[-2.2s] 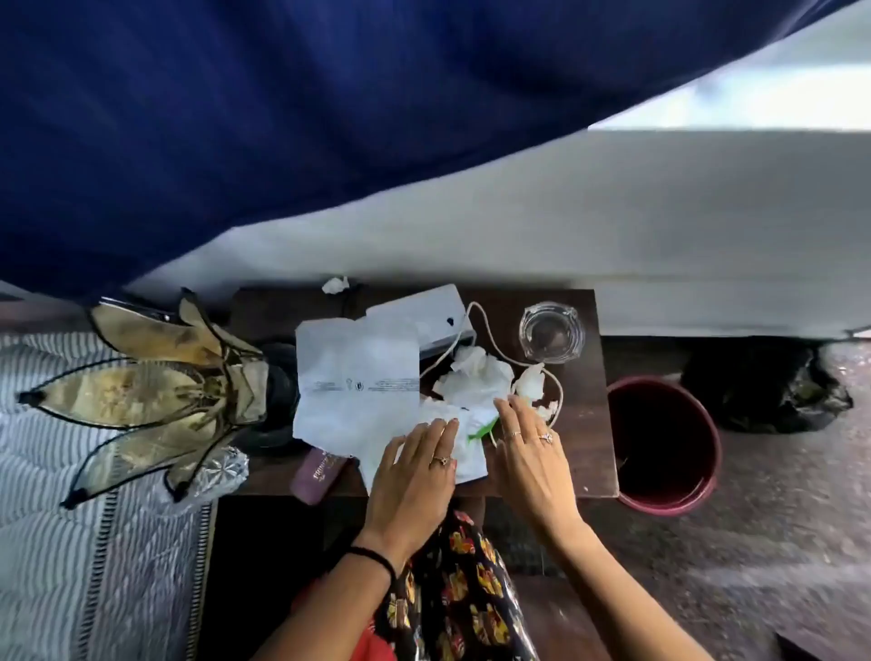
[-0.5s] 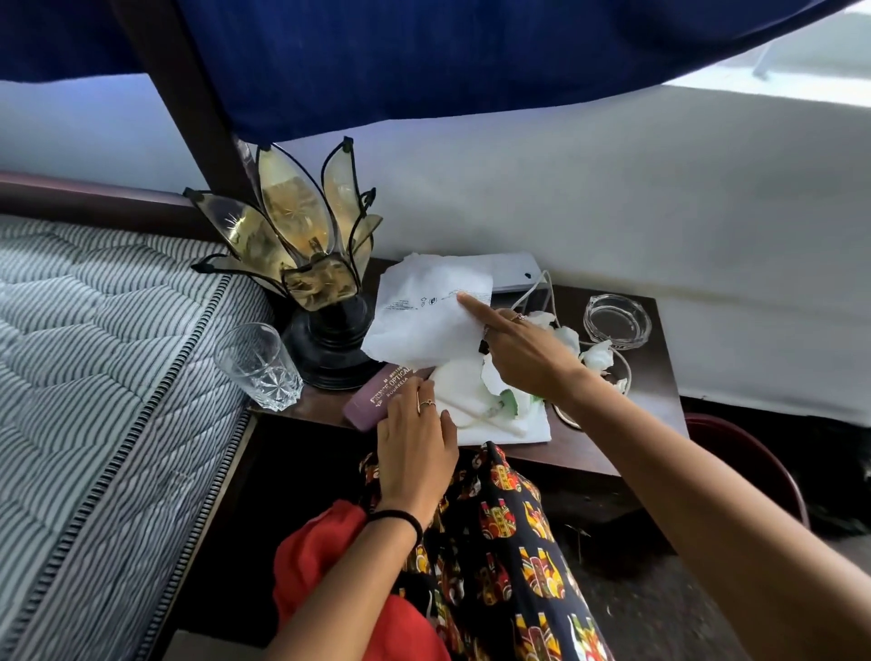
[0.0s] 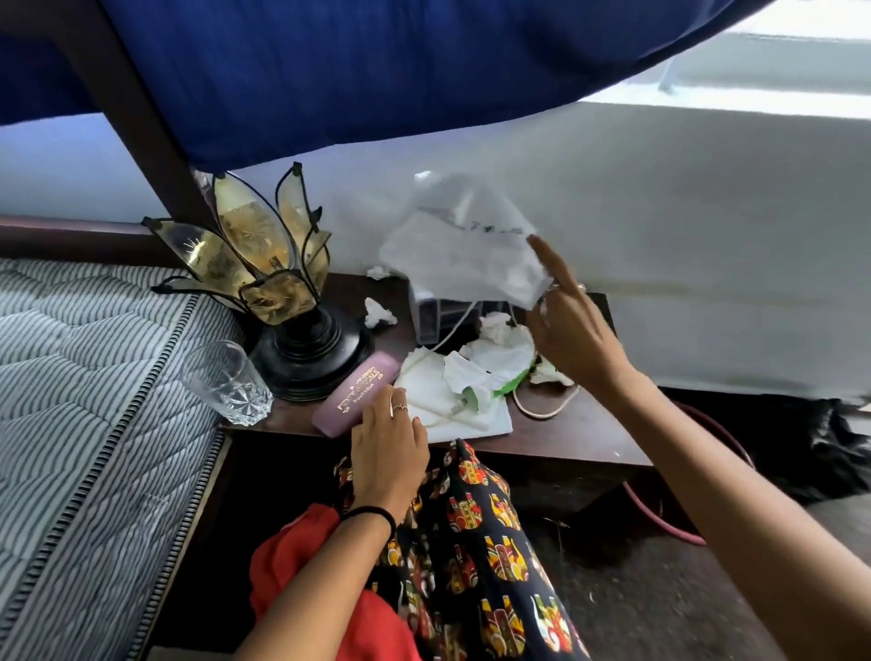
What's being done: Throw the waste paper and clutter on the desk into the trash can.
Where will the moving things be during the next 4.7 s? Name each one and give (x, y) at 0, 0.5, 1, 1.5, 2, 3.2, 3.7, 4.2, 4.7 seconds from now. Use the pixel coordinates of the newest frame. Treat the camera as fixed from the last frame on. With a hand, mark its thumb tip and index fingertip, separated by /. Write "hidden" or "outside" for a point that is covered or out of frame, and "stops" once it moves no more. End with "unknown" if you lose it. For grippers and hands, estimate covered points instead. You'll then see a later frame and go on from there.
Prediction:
white printed paper sheet: (463, 248) (758, 395) (687, 457) stops
crumpled white tissue: (551, 350) (551, 350) (551, 350) (551, 350) (558, 334) (650, 461) hidden hidden hidden
crumpled white tissue: (550, 375) (550, 375) (550, 375) (550, 375) (550, 375) (550, 375) (550, 375) (589, 364) (680, 424)
left hand: (415, 418)/(402, 391) (431, 431)/(418, 405) (445, 419)/(429, 393) (456, 411)/(440, 385) (443, 405)/(428, 381) (447, 410)/(431, 389) stops
right hand: (531, 304)/(522, 247) (751, 462)/(757, 464) (697, 495)/(696, 480) (576, 382)/(573, 336) (567, 343)/(557, 331) (698, 427)/(710, 425) (565, 386)/(554, 356) (612, 374)/(601, 363) (688, 418)/(707, 425)

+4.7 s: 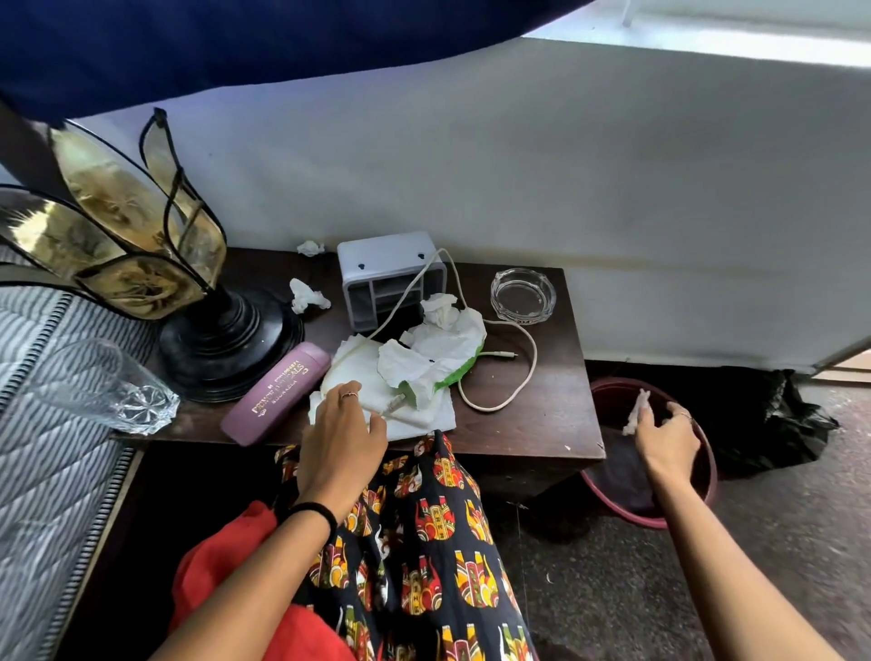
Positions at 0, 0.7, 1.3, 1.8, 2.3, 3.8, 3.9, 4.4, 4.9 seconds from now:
crumpled green and white paper: (431, 354) (429, 355) (477, 328) (717, 375) (657, 443) (611, 456) stops
crumpled white tissue: (440, 309) (440, 309) (440, 309) (440, 309) (440, 309) (579, 315) (619, 326) (649, 435) hidden
left hand: (375, 412)/(357, 388) (366, 410)/(353, 389) (356, 412)/(342, 388) (359, 417)/(346, 394) (374, 417)/(359, 394) (363, 412)/(352, 389) (364, 411)/(351, 390) (373, 413)/(360, 389) (360, 416)/(351, 384)
right hand: (645, 404)/(665, 410) (476, 372)/(455, 355) (518, 347)/(506, 334) (701, 416)/(706, 385) (664, 434)/(653, 436) (584, 330)/(566, 319) (618, 340)/(606, 328) (648, 431)/(645, 419) (606, 369)/(605, 363)

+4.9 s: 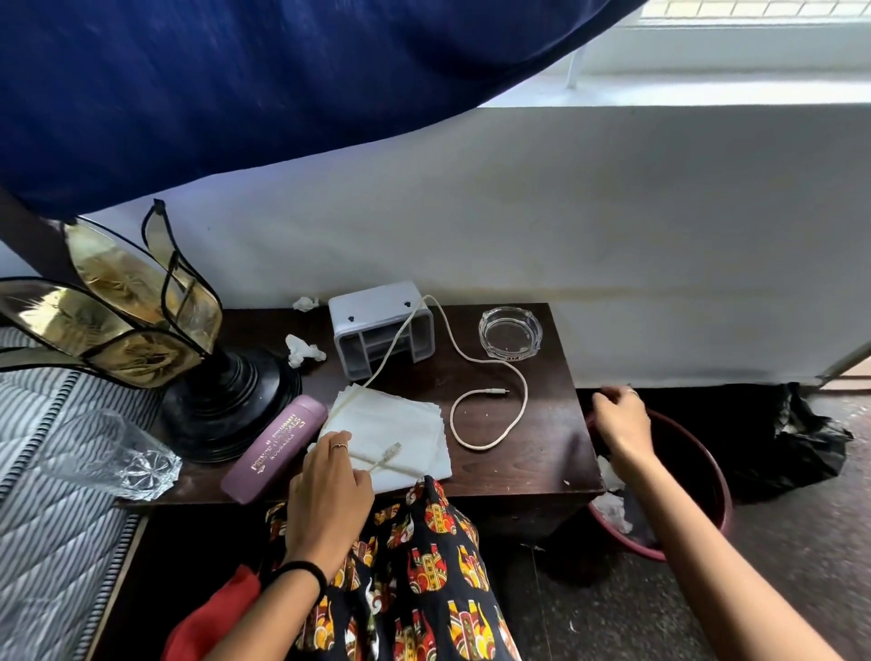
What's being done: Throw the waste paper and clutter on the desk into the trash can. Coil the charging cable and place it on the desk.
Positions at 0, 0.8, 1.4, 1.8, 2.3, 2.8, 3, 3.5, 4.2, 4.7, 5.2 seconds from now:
crumpled white tissue: (302, 350) (302, 350) hidden hidden hidden hidden hidden (376, 261) (648, 473) hidden hidden
small crumpled white tissue: (305, 304) (305, 304) hidden hidden hidden hidden hidden (369, 260) (648, 474) hidden hidden
left hand: (356, 465)/(347, 433) (314, 451)/(294, 420) (275, 440)/(259, 407) (269, 427)/(255, 396) (283, 427)/(278, 408) (285, 420)/(285, 405) (280, 421)/(278, 409) (308, 429)/(306, 408) (372, 453)/(372, 431) (383, 441)/(383, 421) (315, 469)/(322, 427)
right hand: (596, 399)/(596, 392) (326, 367)/(298, 337) (269, 313)/(280, 314) (285, 306)/(300, 304) (295, 285)/(306, 277) (280, 291)/(273, 291) (279, 302)/(290, 300) (356, 262)/(345, 260) (646, 453)/(637, 452) (686, 432)/(681, 442) (453, 426)/(442, 410)

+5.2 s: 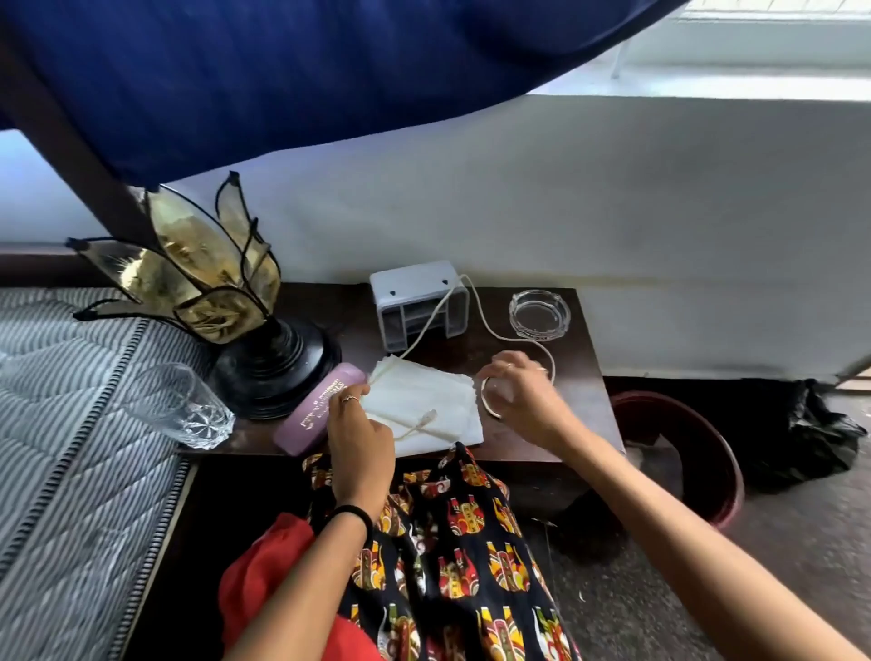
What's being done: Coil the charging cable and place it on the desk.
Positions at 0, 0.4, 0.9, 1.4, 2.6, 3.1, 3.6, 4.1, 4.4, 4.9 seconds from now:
white charging cable: (493, 334) (469, 328) (457, 324) (430, 303) (842, 353) (606, 506) (604, 296) (588, 362) (597, 331) (577, 273)
left hand: (363, 426)/(368, 390) (346, 427)/(354, 405) (358, 419)/(355, 405) (414, 381)/(412, 369) unknown
right hand: (489, 395)/(478, 381) (416, 379)/(382, 351) (418, 352)/(395, 344) (457, 303)/(440, 292) (756, 337)/(709, 313) (668, 614)/(599, 505) (727, 140)/(667, 153) (621, 274)/(577, 301) (616, 299)/(570, 337) (562, 502)/(536, 443)

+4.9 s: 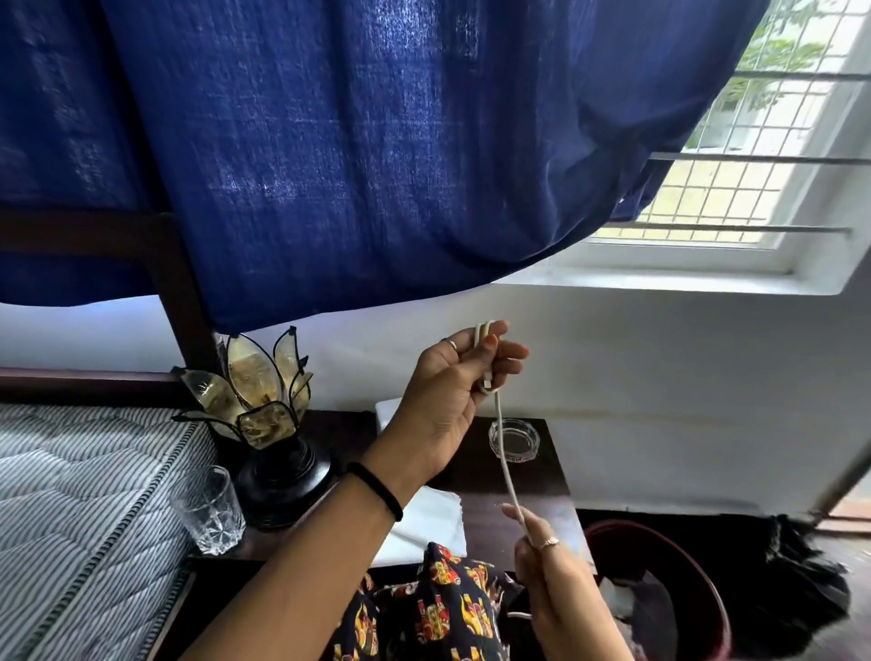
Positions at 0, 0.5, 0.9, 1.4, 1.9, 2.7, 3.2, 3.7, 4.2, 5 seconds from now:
white charging cable: (491, 382) (519, 414) (516, 428) (529, 431) (504, 406) (524, 450) (544, 448) (535, 411) (553, 439) (560, 432)
left hand: (493, 339)/(514, 327) (514, 398)/(544, 409) (508, 388)/(536, 420) (512, 389)/(548, 404) (501, 363)/(521, 358) (520, 409)/(549, 460) (529, 401)/(570, 430) (544, 380)/(558, 370) (558, 434)/(571, 428) (534, 384)/(579, 412)
right hand: (510, 550)/(490, 505) (527, 425)/(505, 415) (526, 401)/(515, 396) (557, 433)/(531, 455) (519, 555)/(499, 513) (540, 423)/(536, 417) (573, 424)/(548, 422) (542, 537)/(523, 504) (569, 478)/(548, 459) (589, 435)/(573, 440)

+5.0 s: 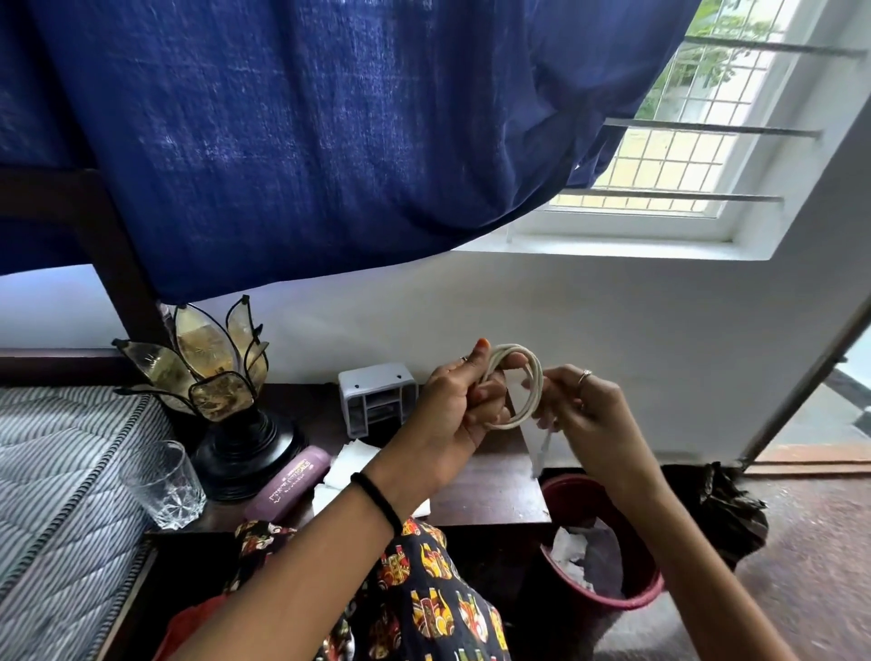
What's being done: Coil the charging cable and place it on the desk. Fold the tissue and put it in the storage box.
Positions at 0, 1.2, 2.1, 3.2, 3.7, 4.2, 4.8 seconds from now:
white charging cable: (512, 386) (487, 429) (474, 460) (460, 445) (469, 451) stops
left hand: (487, 340)/(528, 365) (463, 394)/(475, 423) (459, 446)/(472, 450) (444, 438)/(455, 448) (453, 445)/(450, 438) (452, 436)/(446, 429) (358, 434)/(327, 426)
right hand: (539, 388)/(524, 393) (493, 434)/(481, 432) (483, 471)/(474, 451) (469, 449)/(476, 430) (484, 452)/(489, 438) (493, 443)/(492, 442) (424, 416)/(427, 391)

